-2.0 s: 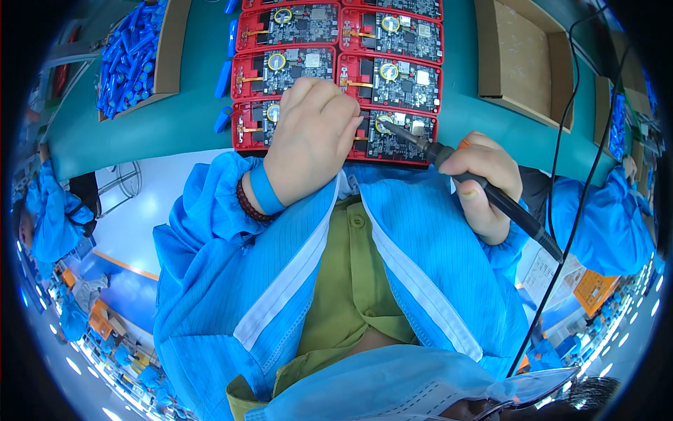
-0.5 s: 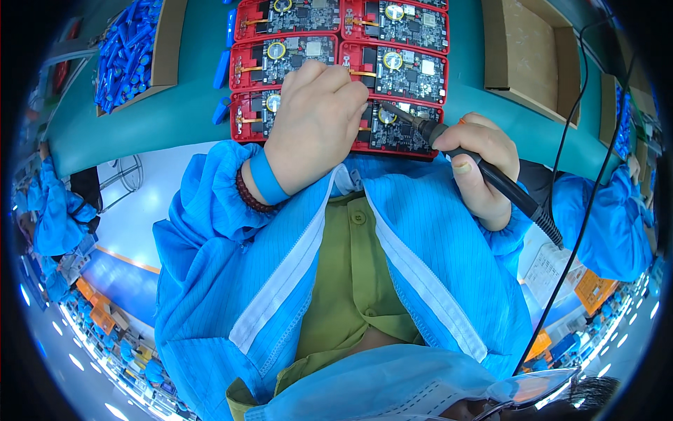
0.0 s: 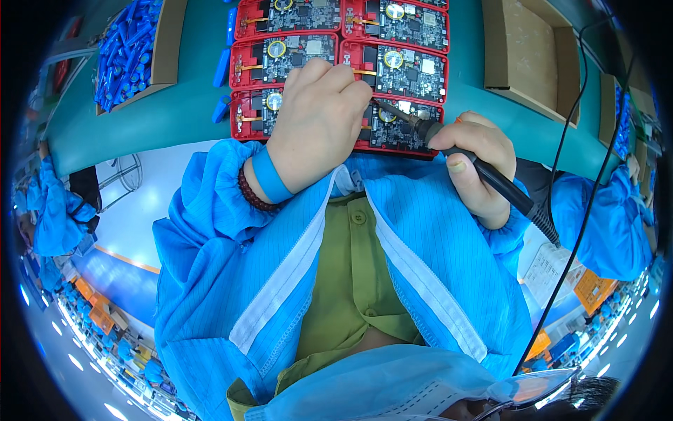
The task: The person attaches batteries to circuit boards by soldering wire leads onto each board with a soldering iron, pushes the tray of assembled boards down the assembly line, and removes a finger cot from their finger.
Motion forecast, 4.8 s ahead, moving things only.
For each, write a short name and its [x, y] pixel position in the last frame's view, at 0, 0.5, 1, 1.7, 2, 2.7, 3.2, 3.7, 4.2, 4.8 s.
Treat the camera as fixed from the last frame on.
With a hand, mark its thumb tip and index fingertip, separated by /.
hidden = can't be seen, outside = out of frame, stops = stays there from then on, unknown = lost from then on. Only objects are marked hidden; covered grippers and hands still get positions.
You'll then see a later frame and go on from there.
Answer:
black soldering iron: [470, 161] [496, 134] [544, 102] [530, 94] [471, 81] [467, 73] [462, 78] [461, 89] [477, 86] [472, 91]
blue battery with wire leads: hidden hidden hidden [128, 8] [284, 32] [382, 86] hidden hidden hidden hidden
right hand: [440, 165]/[440, 144] [498, 167]/[474, 121] [566, 138]/[541, 88] [542, 119]/[522, 80] [435, 94]/[447, 53] [417, 78]/[427, 31] [422, 81]/[435, 44] [427, 89]/[439, 61] [432, 88]/[455, 56] [441, 88]/[449, 60]

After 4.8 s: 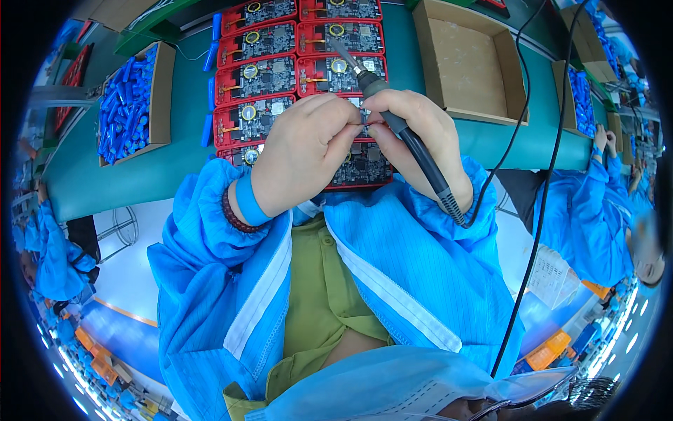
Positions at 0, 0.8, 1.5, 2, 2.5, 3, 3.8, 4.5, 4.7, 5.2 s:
black soldering iron: [399, 123] [502, 104] [417, 120] [420, 120] [422, 119] [424, 117] [490, 94] [472, 99] [425, 101] [400, 111]
blue battery with wire leads: hidden hidden hidden hidden hidden hidden hidden [107, 101] [195, 82] [353, 109]
left hand: [352, 129]/[351, 123] [305, 113]/[302, 110] [319, 101]/[314, 101] unknown
right hand: [376, 127]/[372, 104] [504, 108]/[492, 96] [394, 121]/[388, 116] [398, 122]/[391, 117] unknown

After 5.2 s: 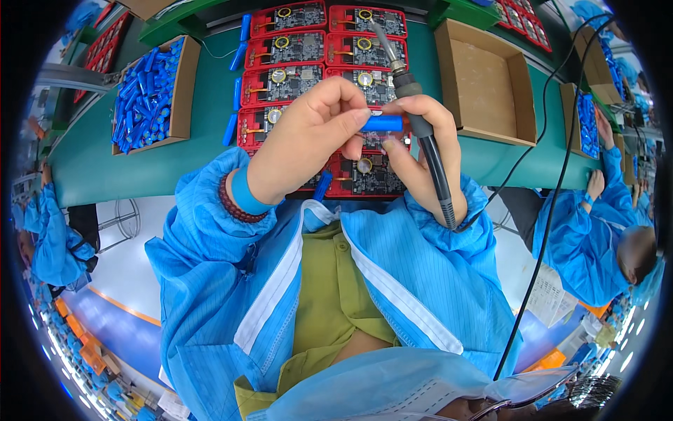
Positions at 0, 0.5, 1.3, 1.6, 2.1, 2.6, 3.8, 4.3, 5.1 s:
black soldering iron: [423, 128] [427, 124] [434, 136] [438, 137] [430, 136] [414, 132] [446, 97] [434, 91] [432, 87]
blue battery with wire leads: [380, 123] [386, 121] [378, 175] [367, 140] hidden hidden hidden hidden hidden
left hand: [366, 113]/[368, 113] [366, 107]/[368, 104] [394, 143]/[395, 146] [396, 155]/[391, 158] [394, 133]/[399, 127] [386, 135]/[387, 129] [338, 73]/[336, 70] stops
right hand: [385, 143]/[400, 103] [390, 140]/[407, 101] [412, 141]/[414, 121] [412, 149]/[415, 125] [409, 139]/[415, 118] [408, 150]/[401, 124] [425, 90]/[415, 87] [413, 83]/[405, 82] [413, 79]/[405, 77]

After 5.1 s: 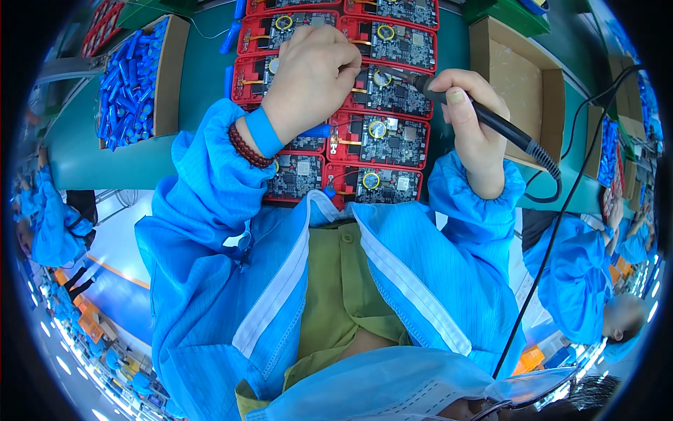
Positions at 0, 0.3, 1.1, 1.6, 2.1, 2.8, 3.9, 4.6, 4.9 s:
black soldering iron: [468, 105] [464, 103] [555, 144] [556, 138] [541, 144] [532, 153] [448, 156] [561, 140] [496, 89]
blue battery with wire leads: hidden hidden hidden hidden hidden [111, 67] [335, 189] hidden hidden
left hand: [350, 65]/[350, 63] [349, 65]/[349, 63] [353, 65]/[353, 63] [350, 62]/[350, 56] [120, 74]/[119, 69] [110, 71]/[107, 61] [384, 143]/[386, 144] [341, 60]/[334, 61] [359, 21]/[353, 17]
right hand: [447, 91]/[436, 85] [441, 89]/[432, 85] [557, 145]/[551, 124] [554, 132]/[554, 114] [543, 143]/[535, 117] [530, 158]/[525, 130] [411, 155]/[421, 135] [553, 121]/[561, 111] [466, 54]/[452, 52]

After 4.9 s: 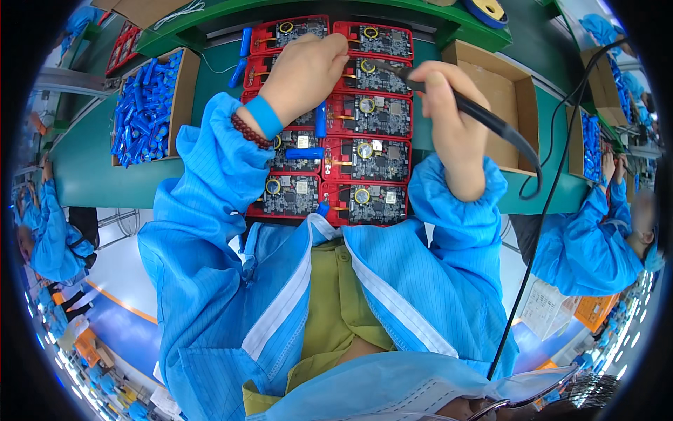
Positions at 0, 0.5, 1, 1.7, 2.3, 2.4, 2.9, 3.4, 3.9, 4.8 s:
black soldering iron: [457, 99] [437, 81] stops
left hand: [344, 57]/[339, 53] [348, 56]/[345, 54] [349, 55]/[346, 53] [354, 49]/[353, 48] [345, 55]/[349, 57] [344, 56]/[350, 55] [344, 56]/[350, 57] [344, 57]/[352, 56] [347, 56]/[350, 55] [351, 52]/[346, 56]
right hand: [428, 74]/[418, 75] [408, 60]/[400, 65] [402, 66]/[396, 69] [411, 61]/[402, 64] stops

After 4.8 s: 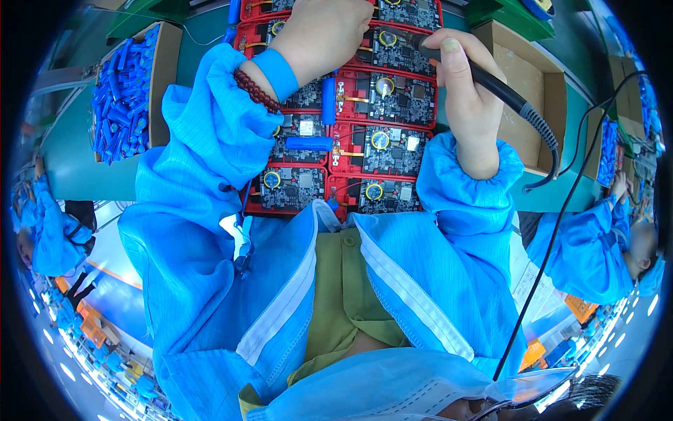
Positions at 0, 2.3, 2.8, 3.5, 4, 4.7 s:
black soldering iron: [473, 71] [524, 151] [448, 161] [453, 151] [458, 164] [440, 171]
blue battery with wire leads: hidden [214, 66] [370, 148] [373, 193] [354, 204] hidden
left hand: [367, 20]/[360, 24] [191, 57]/[194, 44] [350, 123]/[348, 121] [402, 153]/[405, 152] [403, 173]/[398, 173] [392, 158]/[392, 154]
right hand: [442, 44]/[430, 43] [531, 144]/[515, 120] [403, 164]/[422, 121] [416, 155]/[429, 128] [424, 167]/[434, 150] [421, 158]/[427, 156]

